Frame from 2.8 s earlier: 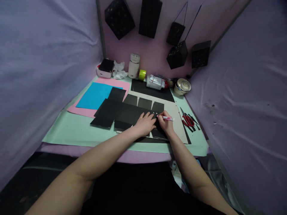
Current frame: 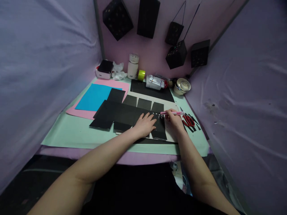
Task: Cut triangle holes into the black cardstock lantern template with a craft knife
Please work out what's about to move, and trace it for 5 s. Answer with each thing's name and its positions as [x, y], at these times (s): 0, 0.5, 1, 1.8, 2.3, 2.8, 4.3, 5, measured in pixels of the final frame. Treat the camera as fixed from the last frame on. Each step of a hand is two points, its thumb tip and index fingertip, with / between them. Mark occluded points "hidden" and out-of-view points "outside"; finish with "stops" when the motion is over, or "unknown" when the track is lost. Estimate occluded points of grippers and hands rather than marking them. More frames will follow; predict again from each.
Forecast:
pink craft knife: [172, 113] [169, 115] [169, 115] [171, 114] [158, 115] [171, 113] [169, 109] [164, 111]
right hand: [166, 111]/[166, 115] [165, 113]/[164, 118] [164, 113]/[164, 118] [165, 112]/[164, 109] [155, 114]/[156, 110] [167, 110]/[170, 107] [161, 108]/[161, 108] [158, 110]/[160, 114]

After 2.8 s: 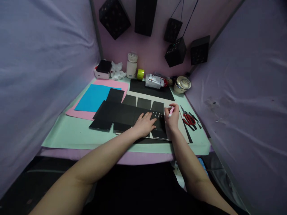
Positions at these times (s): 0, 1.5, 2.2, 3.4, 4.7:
pink craft knife: [171, 112] [169, 107] [164, 110] stops
left hand: [155, 126]/[156, 120] [157, 127]/[156, 124] stops
right hand: [167, 108]/[170, 106] [161, 107]/[161, 107] [158, 109]/[160, 113] stops

